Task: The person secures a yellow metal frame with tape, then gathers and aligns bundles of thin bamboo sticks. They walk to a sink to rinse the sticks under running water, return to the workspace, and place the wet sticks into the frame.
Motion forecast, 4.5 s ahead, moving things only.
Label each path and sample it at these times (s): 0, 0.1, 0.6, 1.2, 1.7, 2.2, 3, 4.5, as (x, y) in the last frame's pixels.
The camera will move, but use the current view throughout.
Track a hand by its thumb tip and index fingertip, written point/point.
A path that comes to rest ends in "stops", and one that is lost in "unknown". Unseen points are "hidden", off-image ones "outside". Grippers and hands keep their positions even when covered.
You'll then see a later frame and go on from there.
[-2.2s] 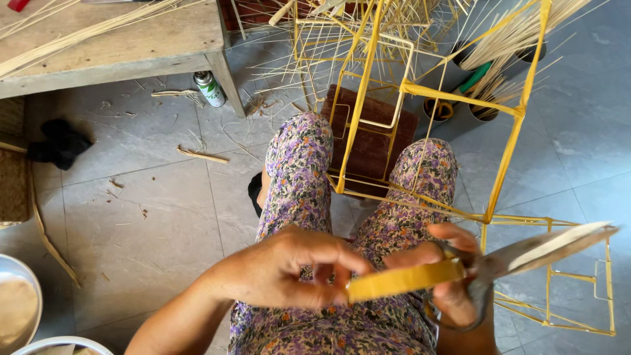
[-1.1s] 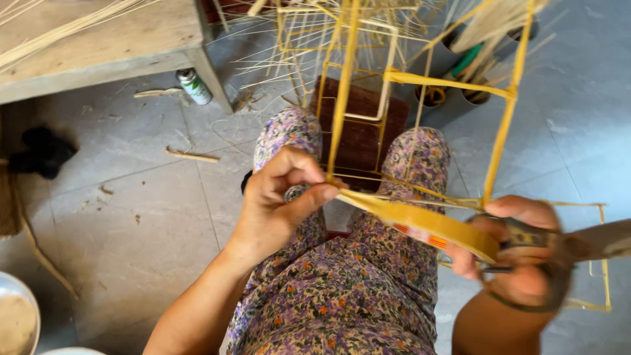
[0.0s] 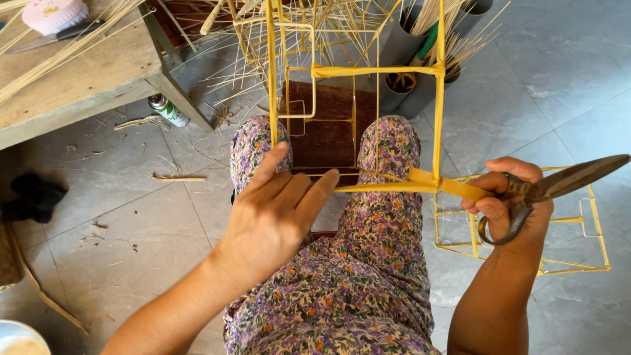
yellow taped stick frame: (355, 94) (356, 89) (350, 91) (339, 80) (333, 77) (330, 75) (346, 87) (359, 107)
roll of yellow tape: (468, 191) (466, 188) (466, 190) (485, 201) (498, 190) (499, 190) (141, 84) (262, 137)
large metal scissors: (542, 191) (544, 191) (535, 193) (555, 215) (416, 283) (425, 241) (479, 198) (450, 49)
left hand: (305, 196)/(330, 171) (306, 195)/(324, 185) (417, 198)/(417, 185) (457, 180)/(450, 180) (473, 170)/(482, 172) (482, 176)/(484, 172) (173, 153)/(160, 136) (276, 169)/(275, 161)
right hand: (483, 201)/(498, 172) (483, 199)/(499, 171) (478, 198)/(494, 171) (483, 209)/(518, 181) (392, 290)/(398, 248) (404, 246)/(396, 217) (417, 180)/(432, 159) (414, 63)/(421, 44)

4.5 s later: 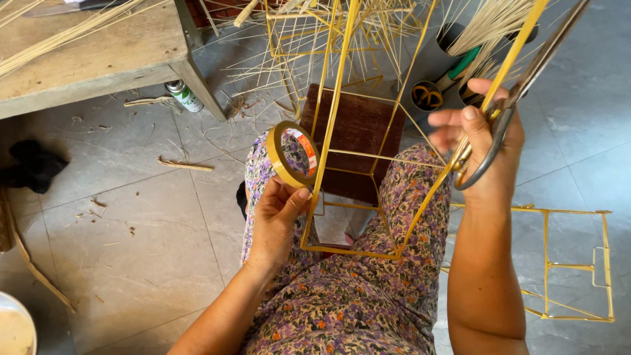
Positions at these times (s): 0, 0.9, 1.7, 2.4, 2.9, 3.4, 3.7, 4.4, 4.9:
yellow taped stick frame: (394, 133) (409, 114) (400, 123) (392, 130) (396, 130) (397, 129) (386, 128) (360, 121) (424, 116)
roll of yellow tape: (293, 155) (390, 188) (486, 215) (470, 186) (466, 181) (460, 180) (460, 178) (396, 191) (366, 153)
large metal scissors: (513, 99) (487, 204) (565, 214) (518, 189) (520, 187) (519, 185) (517, 185) (446, 172) (403, 161)
left hand: (304, 190)/(302, 181) (304, 154)/(311, 125) (330, 150)/(320, 142) (327, 143)/(316, 128) (346, 158)/(366, 136) (393, 175)/(418, 144) (428, 167)/(428, 158) (382, 212)/(358, 209) (332, 139)/(336, 134)
right hand: (471, 107)/(479, 86) (438, 225)/(441, 176) (512, 230)/(511, 179) (472, 192)/(495, 162) (476, 189)/(492, 167) (476, 185)/(490, 162) (472, 186)/(487, 164) (417, 203)/(410, 151) (370, 172)/(401, 136)

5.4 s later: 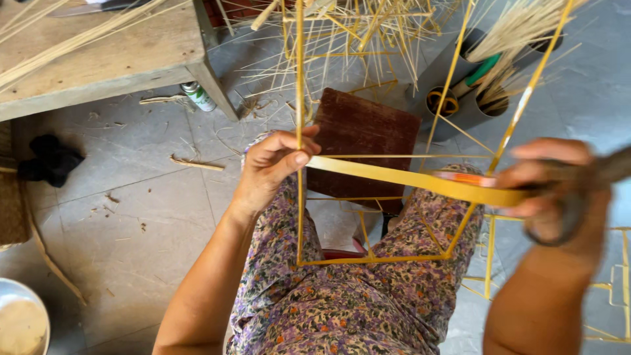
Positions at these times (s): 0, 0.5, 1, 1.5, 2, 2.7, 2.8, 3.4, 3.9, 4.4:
yellow taped stick frame: (404, 133) (384, 136) (383, 133) (393, 138) (388, 133) (378, 129) (376, 128) (385, 142) (438, 165) (382, 160)
roll of yellow tape: (478, 187) (536, 180) (512, 163) (468, 173) (462, 175) (476, 179) (474, 181) (478, 216) (420, 206) (417, 202)
large metal scissors: (582, 182) (590, 195) (554, 159) (536, 186) (526, 185) (522, 183) (520, 179) (537, 200) (464, 211) (510, 184)
left hand: (306, 157)/(309, 154) (299, 158)/(304, 158) (298, 155)/(291, 146) (316, 159)/(314, 151) (343, 152)/(371, 125) (458, 169)/(463, 139) (459, 172)/(457, 151) (477, 253)/(447, 237) (391, 209)/(391, 198) (327, 189)/(328, 183)
right hand: (527, 206)/(531, 154) (537, 195)/(572, 169) (506, 164)/(534, 139) (492, 177)/(509, 169) (482, 179)/(493, 170) (477, 177)/(482, 166) (478, 179)/(486, 167) (499, 237)/(501, 192) (418, 219)/(457, 187) (450, 221)/(468, 166)

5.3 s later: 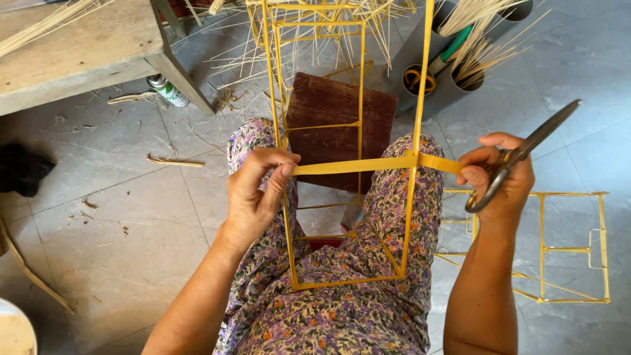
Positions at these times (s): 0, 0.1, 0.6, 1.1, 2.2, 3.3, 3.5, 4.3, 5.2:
yellow taped stick frame: (345, 138) (346, 139) (341, 136) (331, 137) (327, 132) (319, 127) (318, 126) (339, 125) (339, 99)
roll of yellow tape: (444, 166) (441, 166) (410, 187) (408, 182) (433, 157) (447, 143) (450, 130) (257, 122) (279, 218)
large metal scissors: (515, 158) (512, 159) (457, 194) (449, 199) (494, 156) (406, 187) (406, 186) (431, 119) (373, 171)
left hand: (293, 166)/(287, 161) (299, 173)/(302, 165) (313, 165)/(295, 159) (385, 169)/(388, 145) (416, 136)/(438, 123) (399, 139)/(414, 130) (414, 135)/(425, 124) (262, 172)/(262, 147) (261, 213)/(261, 191)
right hand: (465, 167)/(487, 145) (461, 166)/(482, 145) (422, 197)/(433, 181) (409, 200)/(422, 186) (451, 158)/(464, 142) (395, 199)/(383, 188) (393, 196)/(381, 189) (400, 128)/(410, 111) (344, 188)/(344, 171)

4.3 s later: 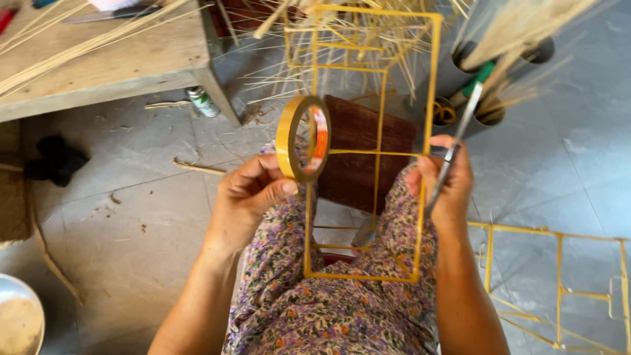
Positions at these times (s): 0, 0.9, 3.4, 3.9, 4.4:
yellow taped stick frame: (363, 148) (368, 123) stops
roll of yellow tape: (303, 138) (331, 219) (162, 118) (150, 43) (151, 44)
large metal scissors: (454, 150) (394, 193) hidden hidden hidden
left hand: (293, 184)/(296, 161) (287, 223)/(290, 201) (189, 128)/(186, 127) (172, 60)/(170, 51) (264, 129)/(269, 117)
right hand: (423, 156)/(433, 141) (365, 207)/(366, 192) unknown

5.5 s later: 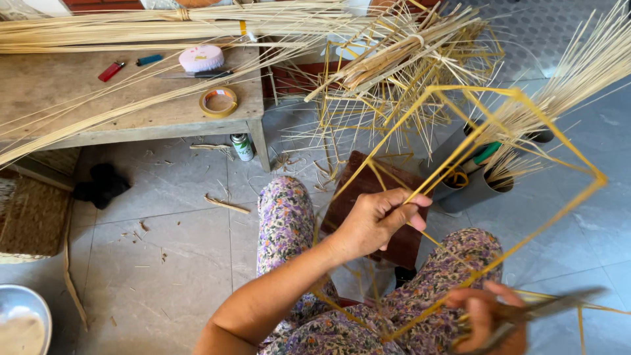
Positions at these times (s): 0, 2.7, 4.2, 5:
yellow taped stick frame: (449, 207) (398, 200) (407, 194) (395, 192)
large metal scissors: (527, 313) (520, 290) (519, 292) (517, 280)
left hand: (411, 210)/(422, 206) outside/(296, 332) (329, 217)/(331, 213) (354, 267)/(351, 262)
right hand: (480, 302)/(492, 288) (493, 275)/(504, 276) (493, 278)/(503, 278) (490, 271)/(500, 271)

